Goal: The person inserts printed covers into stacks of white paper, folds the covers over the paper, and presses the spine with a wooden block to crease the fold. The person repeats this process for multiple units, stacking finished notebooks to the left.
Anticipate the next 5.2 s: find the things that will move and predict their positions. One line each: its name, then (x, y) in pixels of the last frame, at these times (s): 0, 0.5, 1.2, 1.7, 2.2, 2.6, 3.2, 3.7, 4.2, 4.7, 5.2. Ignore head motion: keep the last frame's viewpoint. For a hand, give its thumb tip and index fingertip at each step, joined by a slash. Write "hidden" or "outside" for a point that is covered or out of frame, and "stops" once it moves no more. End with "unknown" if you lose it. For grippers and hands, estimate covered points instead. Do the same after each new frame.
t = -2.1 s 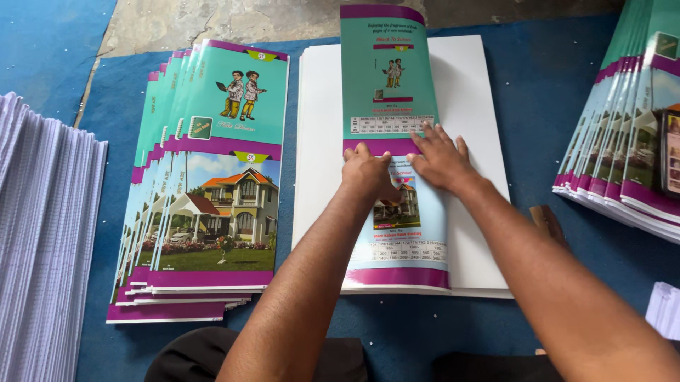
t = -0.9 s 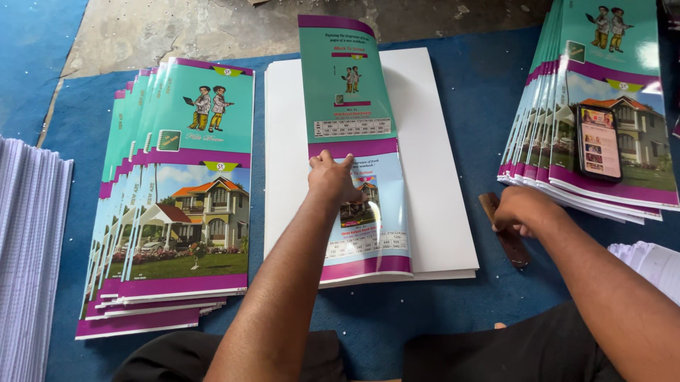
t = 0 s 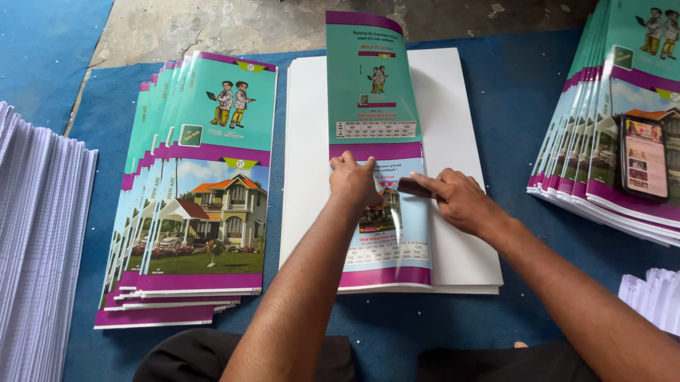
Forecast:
dark brown wooden block: (427, 191) (416, 169) (414, 105) (416, 74) (416, 51) (414, 54) (413, 92) (416, 137) (421, 171) (430, 212) (437, 252)
left hand: (380, 209)/(370, 158) (382, 210)/(370, 159) (382, 202)/(370, 153) (381, 202)/(368, 151) (381, 196)/(366, 147) stops
right hand: (441, 196)/(413, 176) (427, 173)/(404, 158) (420, 112)/(408, 94) (423, 83)/(416, 62) (421, 58)/(421, 39) (416, 57)/(416, 40) (413, 100)/(402, 81) (420, 146)/(403, 125) (429, 177)/(403, 159) (442, 217)/(406, 203) (452, 254)/(413, 249)

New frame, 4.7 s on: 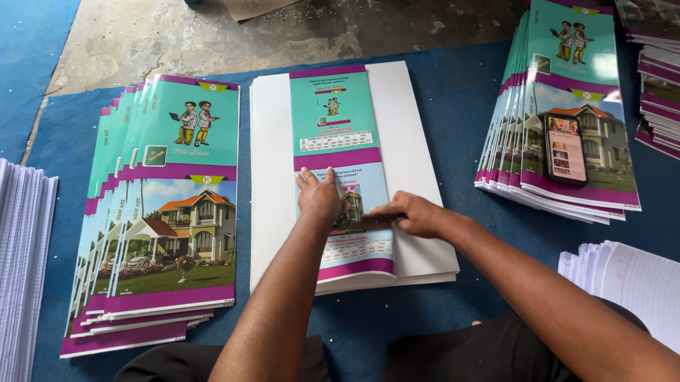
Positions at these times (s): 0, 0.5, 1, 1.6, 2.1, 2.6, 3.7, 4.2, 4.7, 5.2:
teal and purple printed notebook cover: (340, 163) (341, 164) (342, 166) (340, 163) (333, 163) (335, 148) (305, 161) (303, 167) (248, 172) (197, 183)
dark brown wooden block: (389, 220) (398, 260) (406, 283) (472, 242) (492, 250) (490, 252) (486, 254) (487, 256) (484, 256) (492, 251)
left hand: (349, 209)/(329, 167) (349, 208)/(331, 167) (350, 211)/(332, 169) (382, 200)/(363, 183) (380, 208)/(359, 170) (372, 164)/(374, 143) (271, 192)/(255, 168) (264, 208)/(257, 185) (205, 208)/(198, 189) (156, 220)/(148, 197)
right hand: (402, 223)/(369, 213) (412, 257)/(376, 255) (415, 276)/(387, 272) (463, 234)/(457, 225) (466, 227)/(470, 217) (457, 218)/(466, 207) (456, 223)/(461, 211) (462, 230)/(465, 209) (461, 239)/(469, 218) (481, 232)/(496, 223)

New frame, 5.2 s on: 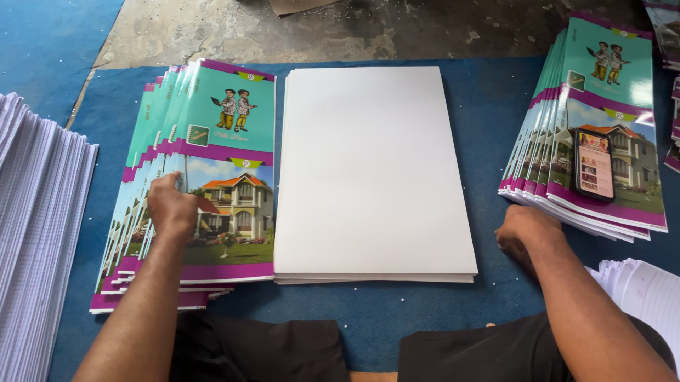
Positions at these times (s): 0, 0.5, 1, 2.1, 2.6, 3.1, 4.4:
teal and purple printed notebook cover: (371, 167) (371, 167) (371, 167) (388, 169) (393, 164) (392, 170) (373, 152)
left hand: (183, 196)/(178, 174) (175, 204)/(169, 185) (199, 202)/(175, 187) (341, 206)/(339, 189) (308, 188)/(285, 182) (313, 192)/(304, 173) (329, 184)/(325, 191)
right hand: (499, 237)/(514, 230) (463, 214)/(479, 219) (442, 224)/(468, 219) (467, 202)/(476, 200) (480, 195)/(482, 192) (485, 173)/(491, 165) (358, 211)/(349, 185)

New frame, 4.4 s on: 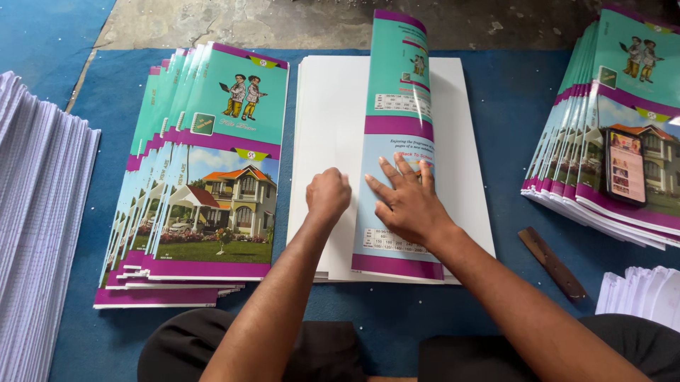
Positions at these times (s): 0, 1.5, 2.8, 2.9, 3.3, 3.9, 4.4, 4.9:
teal and purple printed notebook cover: (397, 143) (383, 148) (381, 151) (381, 150) (380, 151) stops
left hand: (346, 176)/(341, 182) (344, 181)/(331, 178) (345, 184)/(327, 174) (345, 184)/(327, 174) (341, 179)/(345, 174) (354, 172)/(359, 154) (360, 167)/(363, 154) (374, 203)/(359, 150)
right hand: (380, 205)/(370, 177) (378, 160)/(392, 130) (374, 162)/(388, 133) (374, 163)/(388, 133) (372, 164)/(387, 134) (379, 155)/(392, 123) (377, 160)/(390, 131) (383, 159)/(393, 132)

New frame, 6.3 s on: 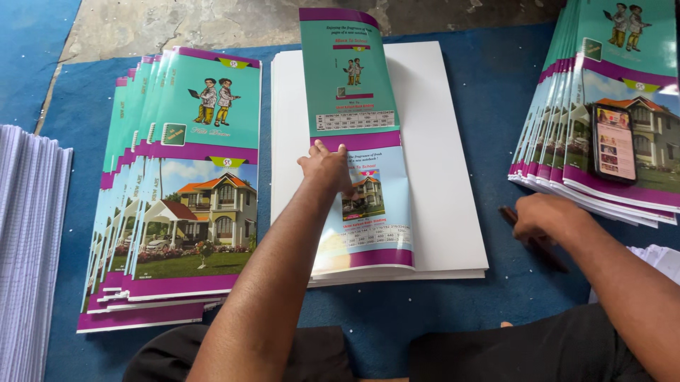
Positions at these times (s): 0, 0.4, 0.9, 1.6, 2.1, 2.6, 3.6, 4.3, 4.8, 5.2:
dark brown wooden block: (532, 239) (463, 179) (391, 178) (384, 121) (384, 82) (390, 54) (387, 67) (394, 127) (401, 162) (406, 196)
left hand: (353, 202)/(340, 145) (356, 202)/(341, 143) (355, 201)/(340, 144) (355, 202)/(340, 144) (353, 202)/(339, 143) (350, 198)/(339, 142) (353, 198)/(339, 142) (349, 190)/(339, 149) stops
right hand: (525, 238)/(532, 235) (471, 185)/(466, 171) (412, 184)/(378, 167) (396, 132)/(372, 114) (399, 92)/(376, 74) (399, 69)/(394, 39) (395, 83)/(381, 61) (403, 135)/(379, 119) (414, 169)/(383, 154) (415, 201)/(384, 187)

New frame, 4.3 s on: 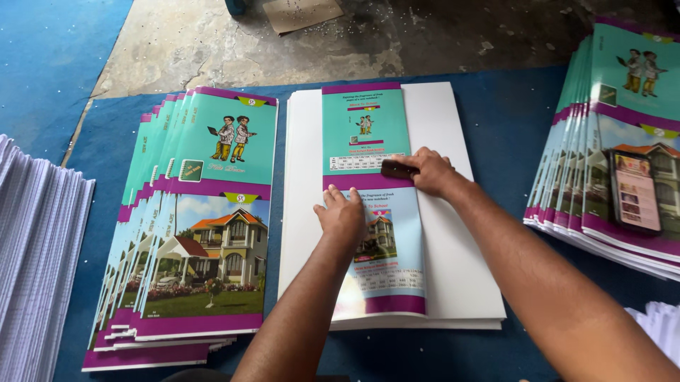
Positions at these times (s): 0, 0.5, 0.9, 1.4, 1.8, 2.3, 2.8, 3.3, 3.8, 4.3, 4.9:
teal and purple printed notebook cover: (371, 186) (370, 181) (369, 183) (371, 185) (372, 183) (371, 182) (372, 182) (370, 184) (362, 185) (339, 182) (308, 150)
dark brown wooden block: (408, 172) (413, 204) (418, 239) (428, 288) (434, 301) (438, 319) (500, 249) (524, 261) hidden hidden hidden
left hand: (361, 230)/(352, 187) (361, 223)/(351, 189) (361, 228)/(350, 190) (364, 228)/(352, 192) (363, 226)/(354, 191) (368, 231)/(354, 191) (367, 229)/(355, 193) (432, 242)/(397, 201) (413, 246)/(392, 202) (374, 225)/(373, 204) (295, 204)/(299, 171)
right hand: (416, 176)/(392, 159) (427, 211)/(395, 195) (428, 245)/(397, 229) (436, 288)/(404, 282) (449, 299)/(414, 296) (461, 313)/(425, 314) (498, 248)/(493, 228) (509, 242)/(517, 235) (464, 247)/(487, 239) (467, 247)/(488, 237) (468, 244)/(489, 232)

